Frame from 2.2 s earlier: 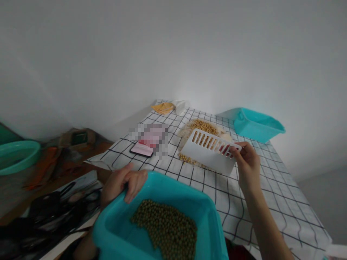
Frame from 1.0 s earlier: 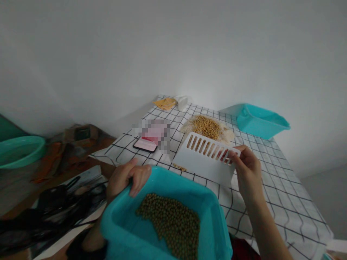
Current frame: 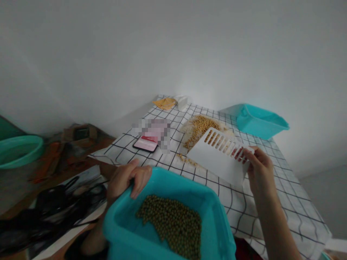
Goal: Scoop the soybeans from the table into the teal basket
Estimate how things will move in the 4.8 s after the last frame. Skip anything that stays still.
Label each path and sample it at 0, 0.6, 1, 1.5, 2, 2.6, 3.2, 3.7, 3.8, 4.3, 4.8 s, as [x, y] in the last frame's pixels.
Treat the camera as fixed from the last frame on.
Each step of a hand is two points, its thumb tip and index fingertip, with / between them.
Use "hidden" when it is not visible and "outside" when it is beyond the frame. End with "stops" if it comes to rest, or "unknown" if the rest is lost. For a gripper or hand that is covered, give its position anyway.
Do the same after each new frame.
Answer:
white slotted plastic scraper: [221, 156] [213, 161] [220, 158] [219, 155] [198, 158] [230, 146] [225, 148] [223, 153] [223, 153] [214, 152] [211, 153]
teal basket with soybeans: [169, 219] [168, 219] [175, 220] [178, 220] [176, 219] [176, 219] [176, 218] [176, 220] [175, 218] [171, 218] [169, 218]
pile of yellow soybeans: [201, 129] [201, 128] [200, 129] [200, 129] [206, 128] [199, 131] [200, 129] [200, 129] [200, 128] [205, 123] [205, 124]
left hand: [139, 160]/[130, 199] [137, 161]/[127, 203] [144, 161]/[133, 203] [148, 162]/[139, 204] [144, 165]/[137, 204] [146, 163]/[138, 202] [146, 161]/[137, 201] [146, 162]/[137, 201] [146, 162]/[138, 202] [143, 161]/[134, 201] [141, 159]/[132, 201]
right hand: [243, 149]/[244, 153] [236, 150]/[237, 155] [243, 151]/[244, 156] [241, 148]/[242, 152] [220, 149]/[222, 156] [255, 144]/[254, 150] [246, 147]/[247, 151] [248, 150]/[248, 155] [246, 151]/[246, 156] [236, 148]/[236, 153] [232, 149]/[234, 153]

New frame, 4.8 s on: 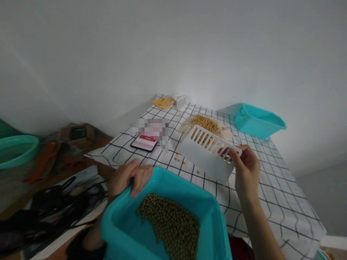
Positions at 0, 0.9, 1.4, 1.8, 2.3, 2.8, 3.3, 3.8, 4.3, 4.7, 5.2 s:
white slotted plastic scraper: [209, 152] [198, 159] [200, 164] [225, 152] [217, 147] [237, 132] [227, 131] [227, 134] [229, 142] [237, 154] [229, 165]
teal basket with soybeans: [166, 218] [166, 217] [166, 220] [167, 220] [179, 218] [177, 207] [177, 205] [176, 208] [176, 213] [183, 219] [200, 232]
pile of yellow soybeans: [203, 123] [204, 128] [204, 127] [197, 132] [196, 128] [199, 134] [198, 135] [197, 133] [199, 132] stops
left hand: [138, 159]/[129, 201] [138, 160]/[129, 201] [139, 160]/[128, 200] [138, 159]/[129, 200] [153, 162]/[144, 201] [149, 165]/[143, 203] [148, 165]/[143, 201] [149, 163]/[143, 201] [150, 164]/[144, 203] [154, 165]/[148, 207] [164, 181]/[164, 225]
right hand: [230, 149]/[231, 152] [218, 149]/[221, 155] [225, 151]/[228, 157] [247, 149]/[250, 154] [239, 141]/[239, 145] [258, 129]/[258, 134] [245, 126]/[246, 130] [247, 130]/[248, 135] [253, 140]/[254, 144] [266, 154]/[266, 159] [256, 162]/[258, 168]

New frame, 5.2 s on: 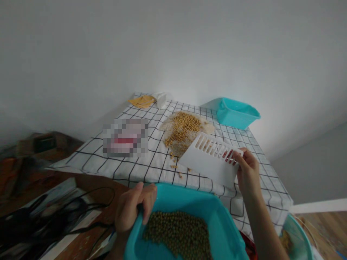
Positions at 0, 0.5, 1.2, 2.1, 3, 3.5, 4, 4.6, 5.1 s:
white slotted plastic scraper: [211, 158] [209, 160] [225, 162] [257, 194] [242, 178] [233, 169] [226, 177] [220, 165] [215, 169]
teal basket with soybeans: [183, 227] [184, 229] [172, 229] [196, 234] [195, 236] [161, 221] [160, 225] stops
left hand: [142, 184]/[145, 228] [137, 190]/[143, 231] [122, 191]/[129, 231] [150, 191]/[158, 231] [149, 196]/[157, 239] [114, 187]/[123, 224] [112, 189]/[119, 228] [115, 189]/[117, 227] [115, 188]/[118, 228]
right hand: [234, 152]/[236, 157] [231, 152]/[233, 157] [246, 154]/[247, 158] [286, 195]/[286, 195] unknown

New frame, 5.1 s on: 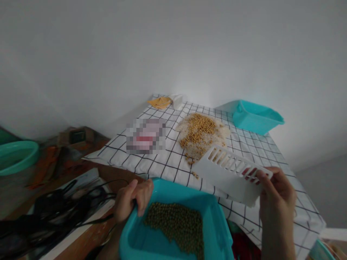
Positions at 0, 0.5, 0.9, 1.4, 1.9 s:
white slotted plastic scraper: [232, 174] [237, 172] [228, 168] [224, 167] [227, 169]
right hand: [258, 170]/[260, 174] [263, 169]/[265, 174] [253, 165]/[254, 169] [248, 163]/[251, 168] [252, 164]/[254, 171]

